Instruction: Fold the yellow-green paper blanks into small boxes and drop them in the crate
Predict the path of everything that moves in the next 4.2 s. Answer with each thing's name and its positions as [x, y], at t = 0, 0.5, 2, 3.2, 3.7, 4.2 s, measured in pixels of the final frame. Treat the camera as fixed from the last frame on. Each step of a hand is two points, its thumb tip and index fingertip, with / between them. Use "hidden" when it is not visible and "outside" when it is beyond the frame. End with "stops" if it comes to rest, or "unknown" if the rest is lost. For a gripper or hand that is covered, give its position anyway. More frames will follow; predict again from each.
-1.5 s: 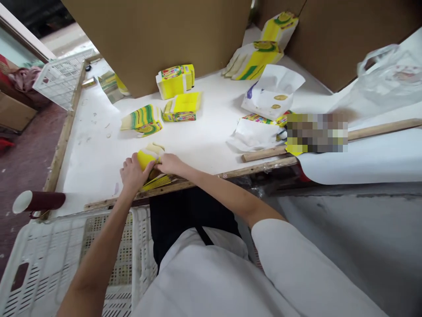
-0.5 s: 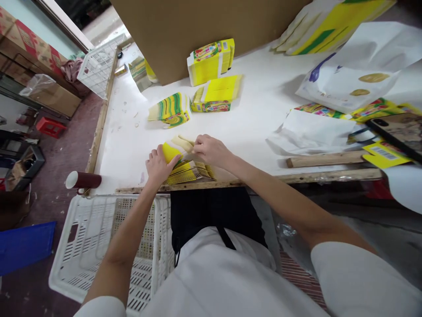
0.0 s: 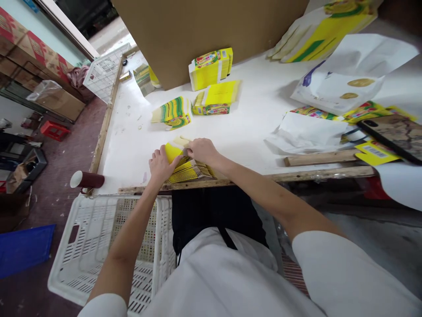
right hand: [189, 150]/[190, 150] [188, 152]/[189, 153] [181, 157]/[185, 158] [189, 148]/[188, 145] [183, 154]/[186, 153] [194, 147]/[186, 143]

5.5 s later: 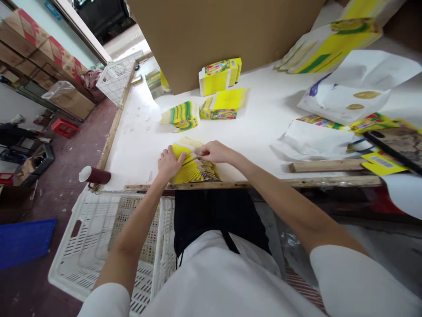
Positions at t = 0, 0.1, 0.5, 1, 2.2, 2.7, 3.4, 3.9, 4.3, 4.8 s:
stack of yellow-green paper blanks: [188, 160] [189, 161] [189, 161] [189, 163] [190, 165] [190, 167] [194, 164] [193, 165] [192, 169] [193, 165]
right hand: [204, 158]/[201, 160] [208, 167]/[205, 168] [199, 148]/[199, 151] [193, 150]/[194, 152] [198, 149]/[196, 147] [185, 156]/[189, 156] [199, 145]/[195, 145] [195, 146]/[195, 145] [185, 159]/[190, 162] [199, 151]/[196, 153]

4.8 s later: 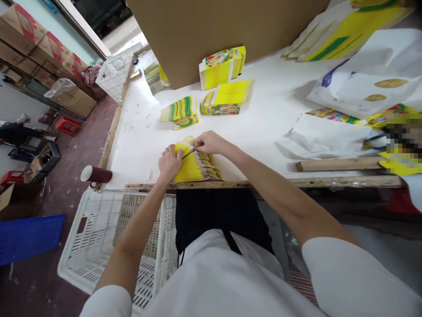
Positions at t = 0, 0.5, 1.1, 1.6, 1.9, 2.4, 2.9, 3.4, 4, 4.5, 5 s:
right hand: [199, 150]/[197, 151] [198, 142]/[194, 143] [194, 144]/[193, 142] [185, 153]/[186, 158] [191, 145]/[190, 146] [206, 158]/[204, 162] [198, 143]/[196, 146] [192, 141]/[190, 139] [181, 154]/[186, 157] [196, 141]/[188, 142] [210, 157]/[204, 161]

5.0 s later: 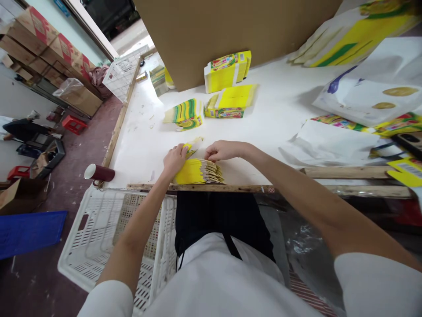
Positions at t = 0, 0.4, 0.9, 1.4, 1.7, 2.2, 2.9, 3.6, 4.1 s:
right hand: [213, 159]/[206, 163] [202, 144]/[200, 145] [195, 141]/[197, 141] [187, 151]/[191, 154] [201, 149]/[196, 150] [202, 141]/[195, 140] [198, 140]/[199, 141] [196, 143]/[193, 143] [204, 149]/[201, 151]

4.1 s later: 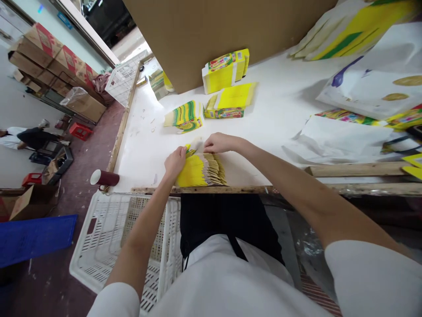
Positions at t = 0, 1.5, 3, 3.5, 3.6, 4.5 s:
left hand: [184, 147]/[186, 153] [182, 147]/[184, 153] [183, 150]/[186, 151] [185, 152]/[186, 157] [180, 155]/[183, 159] [189, 186]/[173, 157]
right hand: [204, 151]/[202, 153] [194, 144]/[190, 144] [186, 149]/[186, 149] [200, 150]/[197, 152] [205, 154]/[202, 157] [210, 180]/[208, 150]

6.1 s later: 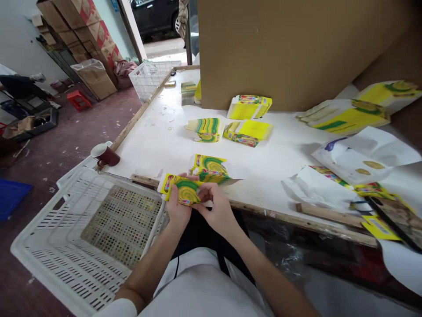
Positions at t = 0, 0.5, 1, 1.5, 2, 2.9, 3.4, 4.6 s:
yellow-green paper box: [181, 189] [174, 194] [169, 193] [184, 197] [187, 210] [175, 205] [161, 197] [122, 216]
left hand: [174, 183]/[185, 173] [173, 194]/[185, 184] [163, 191]/[177, 188] [169, 195]/[172, 180] [197, 221]/[191, 193] [186, 214]/[181, 197] [168, 207]/[162, 192] [174, 198]/[191, 184]
right hand: [193, 205]/[198, 192] [187, 205]/[195, 193] [180, 216]/[182, 196] [204, 200]/[197, 199] [195, 206]/[192, 190] [193, 214]/[184, 205] [200, 194]/[207, 170] [187, 204]/[199, 194]

